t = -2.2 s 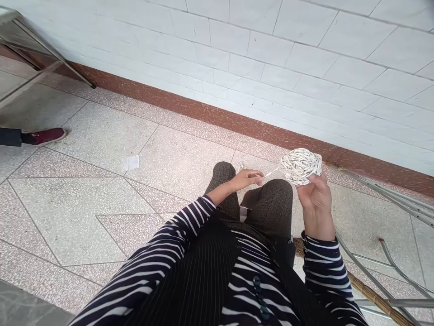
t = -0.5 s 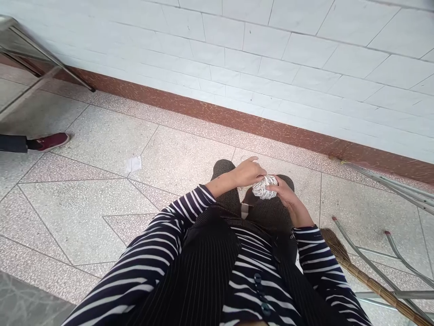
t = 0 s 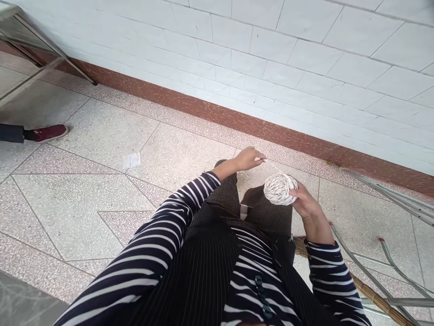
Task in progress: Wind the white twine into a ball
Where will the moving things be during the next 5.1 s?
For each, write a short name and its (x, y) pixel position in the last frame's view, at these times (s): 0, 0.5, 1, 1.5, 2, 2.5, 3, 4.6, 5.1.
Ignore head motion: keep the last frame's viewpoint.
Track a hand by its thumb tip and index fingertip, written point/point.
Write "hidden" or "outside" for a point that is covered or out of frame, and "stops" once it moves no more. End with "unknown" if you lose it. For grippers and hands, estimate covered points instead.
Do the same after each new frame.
ball of white twine: (280, 189) (298, 176) (311, 166) (308, 171) (302, 175) (301, 175) (302, 175) (319, 173) (333, 166)
left hand: (263, 161)/(265, 164) (296, 96)/(293, 104) (315, 71)/(308, 79) (303, 73)/(299, 79) (291, 73)/(289, 81) (283, 72)/(282, 78) (279, 73)/(280, 79) (267, 100)/(263, 108) unknown
right hand: (286, 191)/(280, 177) (307, 180)/(301, 161) (325, 171)/(315, 149) (321, 176)/(312, 154) (314, 180)/(308, 162) (312, 181)/(306, 161) (313, 179)/(305, 161) (337, 174)/(325, 152) (351, 170)/(341, 144)

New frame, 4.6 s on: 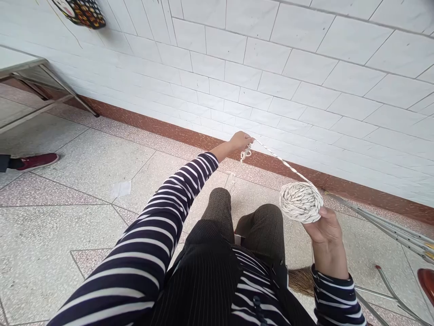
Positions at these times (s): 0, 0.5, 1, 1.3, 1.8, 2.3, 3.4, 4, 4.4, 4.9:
ball of white twine: (300, 202) (309, 197) (338, 184) (341, 181) (321, 176) (335, 180) (356, 210) (350, 200) (348, 197) (361, 183)
right hand: (313, 204)/(303, 184) (321, 201)/(313, 178) (364, 192)/(355, 169) (369, 190)/(362, 168) (345, 185)/(345, 156) (363, 189)/(365, 157) (378, 220)/(383, 212) (371, 209)/(379, 203) (366, 205)/(375, 201) (383, 190)/(382, 181)

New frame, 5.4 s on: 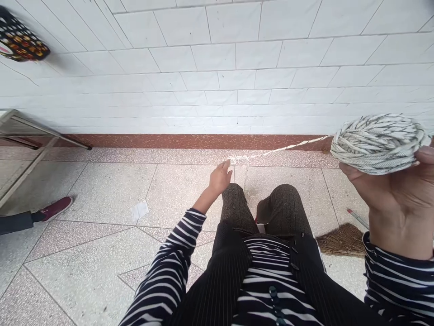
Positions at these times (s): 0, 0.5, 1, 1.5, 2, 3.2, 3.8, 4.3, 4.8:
ball of white twine: (378, 143) (378, 159) (354, 135) (393, 117) (365, 110) outside (296, 155) (301, 161) (300, 166)
left hand: (230, 170)/(230, 160) (247, 152)/(244, 146) (272, 183)/(275, 174) (258, 181)/(257, 182) (279, 207)/(279, 210) (226, 161)/(227, 162) (287, 176)/(286, 175) (290, 159)/(291, 160) (275, 159)/(276, 166)
right hand: (422, 149)/(428, 138) (418, 162)/(424, 148) (393, 140)/(399, 124) (424, 121)/outside (409, 114)/(424, 111) outside/(429, 131) (306, 152)/(297, 139) (310, 158)/(299, 149) (309, 165)/(297, 157)

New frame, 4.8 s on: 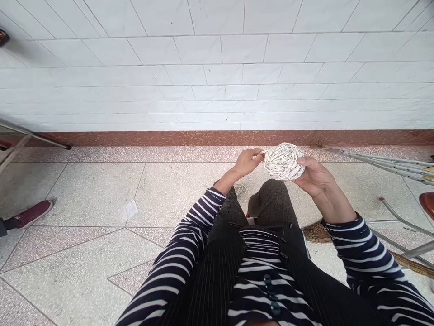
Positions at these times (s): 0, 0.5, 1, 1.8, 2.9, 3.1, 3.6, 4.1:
ball of white twine: (284, 161) (291, 145) (289, 135) (277, 136) (274, 186) (281, 202) (298, 202) (298, 207)
left hand: (262, 155)/(264, 162) (262, 146)/(265, 151) (258, 167)/(262, 174) (255, 177)/(257, 185) (253, 192)/(245, 196) (249, 183)/(241, 185) (235, 157)/(233, 163) (229, 58)/(241, 60)
right hand: (292, 160)/(281, 153) (297, 147)/(289, 127) (287, 137)/(293, 125) (269, 147)/(284, 130) (275, 196)/(273, 181) (283, 209)/(273, 196) (321, 207)/(288, 183) (323, 217)/(284, 189)

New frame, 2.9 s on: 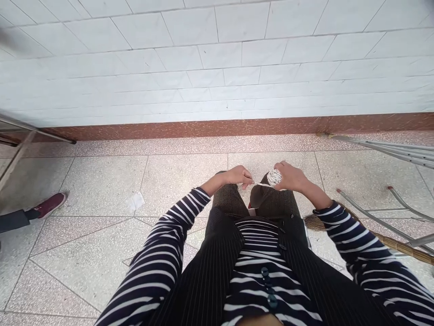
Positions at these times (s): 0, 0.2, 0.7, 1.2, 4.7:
ball of white twine: (275, 177) (282, 193) (299, 196) (298, 201) (300, 175)
left hand: (253, 183)/(244, 188) (248, 175)/(240, 177) (234, 148)/(232, 154) (222, 32)/(237, 34) (249, 145)/(253, 143)
right hand: (275, 187)/(274, 172) (283, 200)/(274, 188) (322, 201)/(289, 175) (324, 213)/(284, 181) (308, 179)/(290, 155)

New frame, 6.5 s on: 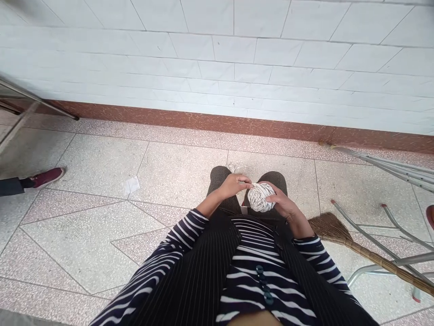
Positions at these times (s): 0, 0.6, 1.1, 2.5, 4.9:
ball of white twine: (261, 197) (263, 200) (267, 195) (287, 176) (295, 205)
left hand: (253, 187)/(252, 187) (242, 166)/(245, 170) (245, 171)/(253, 169) (259, 201)/(261, 208) (253, 97)/(255, 104)
right hand: (266, 199)/(260, 185) (268, 206)/(259, 185) (273, 207)/(269, 181) (279, 185)/(299, 169) (312, 216)/(290, 182)

